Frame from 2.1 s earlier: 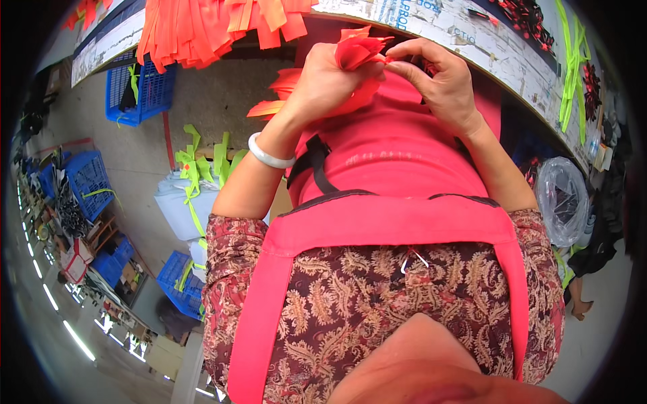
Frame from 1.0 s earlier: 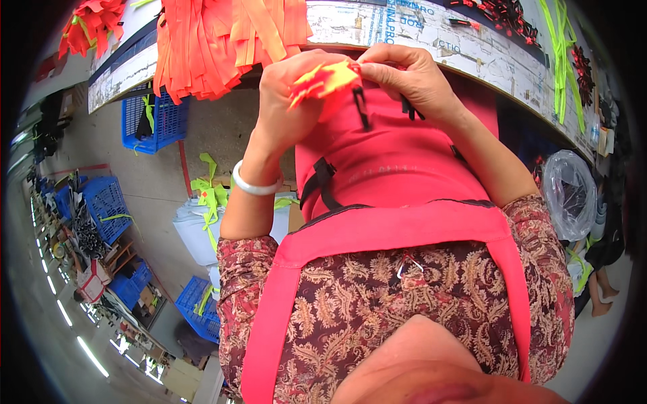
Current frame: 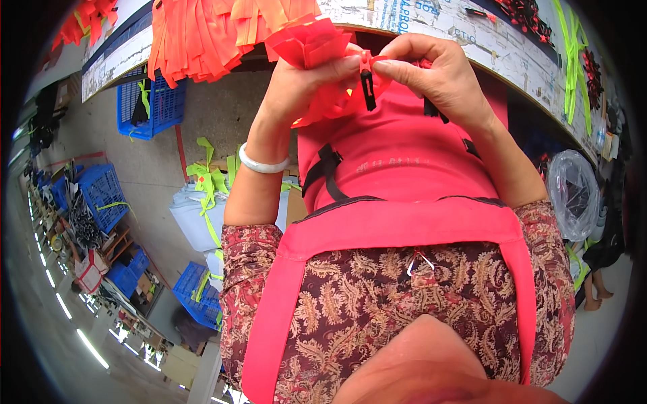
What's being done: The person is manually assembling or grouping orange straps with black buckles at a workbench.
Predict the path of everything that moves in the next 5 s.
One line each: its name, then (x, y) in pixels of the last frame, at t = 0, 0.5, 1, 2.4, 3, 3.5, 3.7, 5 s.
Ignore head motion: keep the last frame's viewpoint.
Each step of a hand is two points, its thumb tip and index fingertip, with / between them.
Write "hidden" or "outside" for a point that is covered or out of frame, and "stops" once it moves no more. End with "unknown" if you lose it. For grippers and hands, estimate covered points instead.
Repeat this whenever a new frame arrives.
bundle of orange straps: (311, 48) (324, 48) (330, 56) (344, 63) (347, 55) (321, 56) (338, 62) (310, 42)
orange strap: (376, 69) (368, 64) (356, 84) (361, 81) (361, 77) (349, 83) (350, 93) (361, 66)
handful of black zipper pulls: (431, 105) (413, 94) (411, 67) (406, 70) (404, 63) (410, 70) (399, 78) (378, 89)
black zipper pull: (368, 88) (388, 69) (369, 76) (370, 85) (367, 79) (361, 81) (356, 96) hidden
left hand: (355, 56)/(357, 52) (364, 53)/(364, 43) (362, 61)/(362, 49) (366, 68)/(368, 61) (367, 54)/(366, 52) (359, 61)/(356, 55) (365, 66)/(362, 65) (353, 43)/(351, 40)
right hand: (383, 67)/(380, 65) (381, 50)/(378, 48) (371, 65)/(373, 50) (370, 64)/(374, 56) (371, 61)/(373, 49) (370, 69)/(371, 59) (367, 74)/(368, 66) (354, 99)/(349, 90)

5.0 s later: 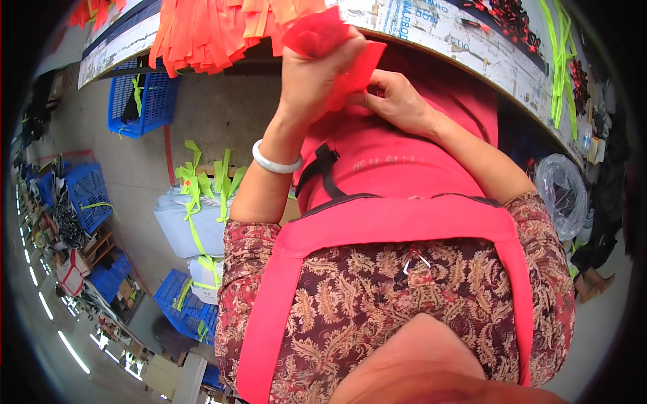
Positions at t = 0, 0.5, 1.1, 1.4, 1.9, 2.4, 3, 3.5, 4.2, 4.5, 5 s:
bundle of orange straps: (318, 38) (233, 78) (328, 25) (351, 36) (353, 38) (335, 42) (366, 68) (376, 73) (362, 69) (290, 70) (355, 60)
orange strap: (362, 67) (310, 5) outside outside hidden hidden hidden hidden hidden hidden hidden
orange strap: hidden hidden hidden hidden hidden (374, 45) (387, 66) (395, 70) (397, 53) (421, 46) (392, 86)
handful of black zipper pulls: (376, 91) outside hidden hidden hidden (427, 92) (430, 100) (433, 107) (438, 91) (514, 89) (488, 93)
left hand: (359, 42)/(358, 40) (258, 57)/(261, 55) (360, 25)/(371, 32) (385, 43)/(387, 52) (384, 59)/(375, 52) (365, 47)/(364, 43) (378, 67)/(377, 59) (387, 71)/(383, 62) (383, 82)/(381, 73) (319, 77)/(314, 73) (389, 74)/(383, 62)
right hand: (352, 99)/(348, 91) outside (354, 127)/(338, 103) (389, 82)/(378, 68) (391, 64)/(375, 41) (391, 45)/(382, 49) (391, 65)/(386, 73) (394, 69)/(394, 83) (418, 40)/(413, 52) (522, 47)/(513, 47) (405, 64)/(403, 61)

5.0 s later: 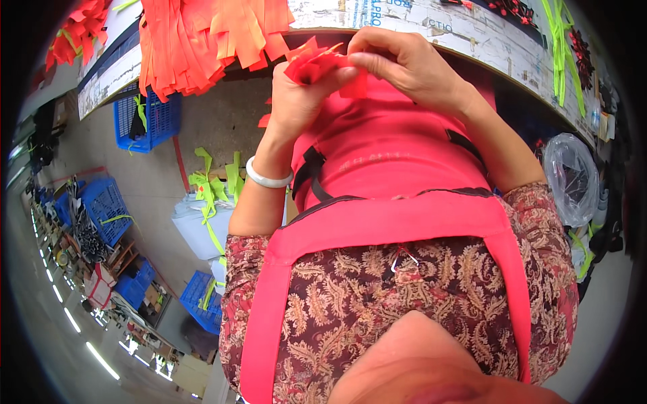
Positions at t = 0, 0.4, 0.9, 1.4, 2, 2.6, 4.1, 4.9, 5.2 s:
bundle of orange straps: (311, 65) (329, 60) (352, 63) (355, 61) (356, 88) (331, 65) (317, 62) stops
orange strap: (354, 85) (354, 89) (367, 93) (366, 104) (371, 107) (367, 94) (371, 63) (370, 76) (369, 76)
handful of black zipper pulls: (471, 76) (442, 85) (405, 99) (408, 87) (406, 76) (422, 90) (418, 100) (415, 117) (416, 120)
black zipper pull: hidden hidden hidden hidden hidden (408, 75) (373, 97) (362, 100) (362, 106)
left hand: (349, 73)/(344, 60) (359, 69)/(357, 64) (373, 67)/(373, 63) (382, 79)/(381, 71) (376, 91)/(377, 83) (363, 71)/(370, 67) (359, 72)/(360, 68) (351, 72)/(356, 69) (352, 76)/(357, 74)
right hand: (363, 60)/(363, 56) (369, 64)/(368, 62) (368, 63)/(364, 71) (379, 53)/(372, 53) (391, 54)/(370, 62) (396, 50)/(384, 58) (390, 60)/(383, 59) (376, 83)/(374, 83) (376, 87)/(375, 87)

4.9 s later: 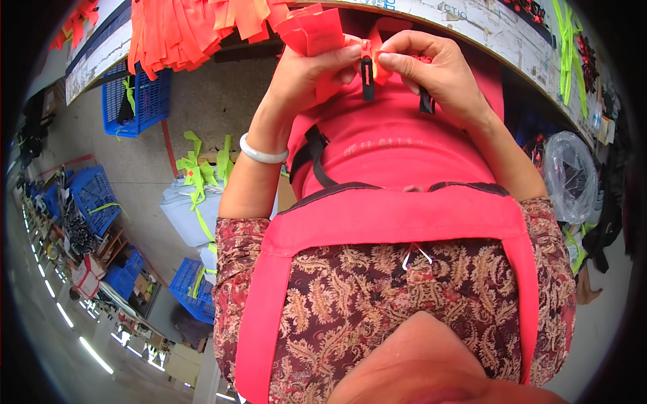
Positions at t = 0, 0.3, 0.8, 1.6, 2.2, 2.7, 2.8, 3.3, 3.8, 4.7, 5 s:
bundle of orange straps: (311, 35) (315, 37) (317, 40) (318, 38) (329, 44) (333, 47) (328, 44) (339, 49) (341, 52) (339, 50) (338, 46)
orange strap: (378, 53) (376, 53) (376, 53) (378, 58) (376, 69) (373, 62) (362, 66) (365, 56) (367, 55) (369, 54) (373, 58)
handful of black zipper pulls: (426, 99) (426, 101) (429, 101) (422, 98) (415, 95) (416, 70) (425, 63) (417, 62) (413, 66) (407, 62) (405, 55)
black zipper pull: (368, 78) (368, 84) (367, 91) (367, 83) (401, 43) (384, 46) (386, 61) (369, 78) (366, 85) (361, 86) (358, 81)
left hand: (357, 47)/(362, 45) (358, 51)/(362, 51) (360, 59)/(361, 57) (361, 54)/(362, 51) (369, 64)/(368, 54) (368, 59)/(370, 46) (362, 57)/(366, 44) (364, 59)/(369, 45) (365, 63)/(370, 51) (361, 61)/(364, 46) (357, 58)/(364, 47)
right hand: (385, 60)/(381, 61) (384, 64)/(382, 65) (383, 68)/(381, 71) (381, 59)/(379, 59) (383, 54)/(379, 50) (378, 70)/(374, 50) (395, 59)/(386, 40) (381, 60)/(377, 42) (375, 63)/(378, 52) (368, 61)/(372, 56) (370, 60)/(372, 52)

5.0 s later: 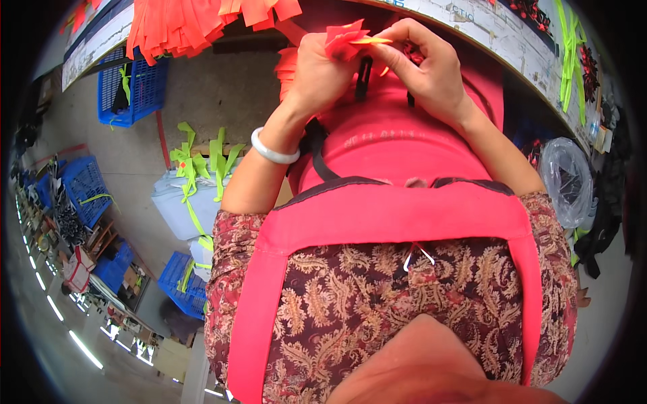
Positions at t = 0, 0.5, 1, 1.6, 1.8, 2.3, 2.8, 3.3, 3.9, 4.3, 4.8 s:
bundle of orange straps: (344, 42) (333, 38) (301, 19) (268, 43) (280, 31) (319, 0) (336, 16) (339, 19) (340, 21) (336, 21) (354, 27)
orange strap: (379, 56) (376, 63) (355, 45) outside outside hidden hidden hidden hidden hidden hidden
handful of black zipper pulls: (412, 55) (413, 56) (384, 63) hidden hidden hidden hidden (413, 56) (411, 25) (400, 26) (500, 49)
left hand: (362, 56)/(371, 45) (362, 57)/(371, 42) (345, 23)/(347, 21) (284, 29)/(293, 27) (302, 23)/(310, 22) (350, 0)/(360, 2) (378, 43)/(368, 34) (373, 43)/(368, 42) (372, 38)/(373, 46) (366, 39)/(361, 46) (381, 52)/(375, 57)
right hand: (377, 57)/(379, 50) (378, 54)/(378, 49) (358, 73)/(354, 65) unknown

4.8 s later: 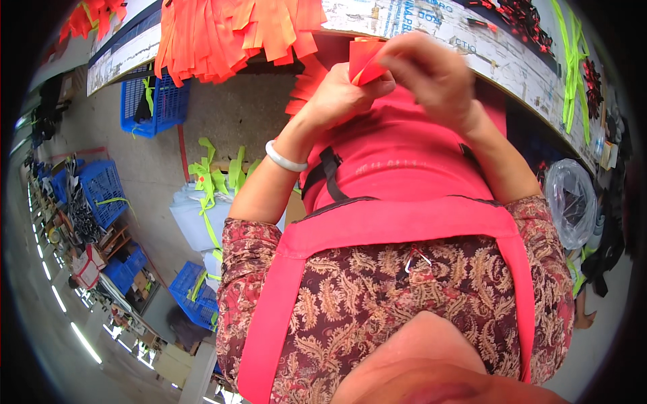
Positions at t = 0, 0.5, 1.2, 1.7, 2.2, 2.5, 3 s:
bundle of orange straps: (364, 63) (288, 45) (341, 54) (378, 65) (371, 63) (381, 73) (345, 53)
orange strap: (376, 63) (525, 97) (375, 85) (386, 97) (378, 112) (380, 118) (375, 101)
handful of black zipper pulls: (488, 86) (600, 159) (428, 110) (413, 108) (435, 99) (438, 105) (442, 109)
left hand: (388, 86)/(383, 91) (319, 47)/(334, 45) (372, 70)/(371, 64) (395, 73)/(396, 69) (397, 84)/(394, 82) (400, 96)/(400, 93) (380, 70)/(381, 63)
right hand: (389, 61)/(389, 53) (605, 124)/(585, 107) (388, 69)/(386, 71) (385, 70)/(381, 80) (401, 56)/(390, 63) (401, 63)/(385, 64) (409, 60)/(390, 60)

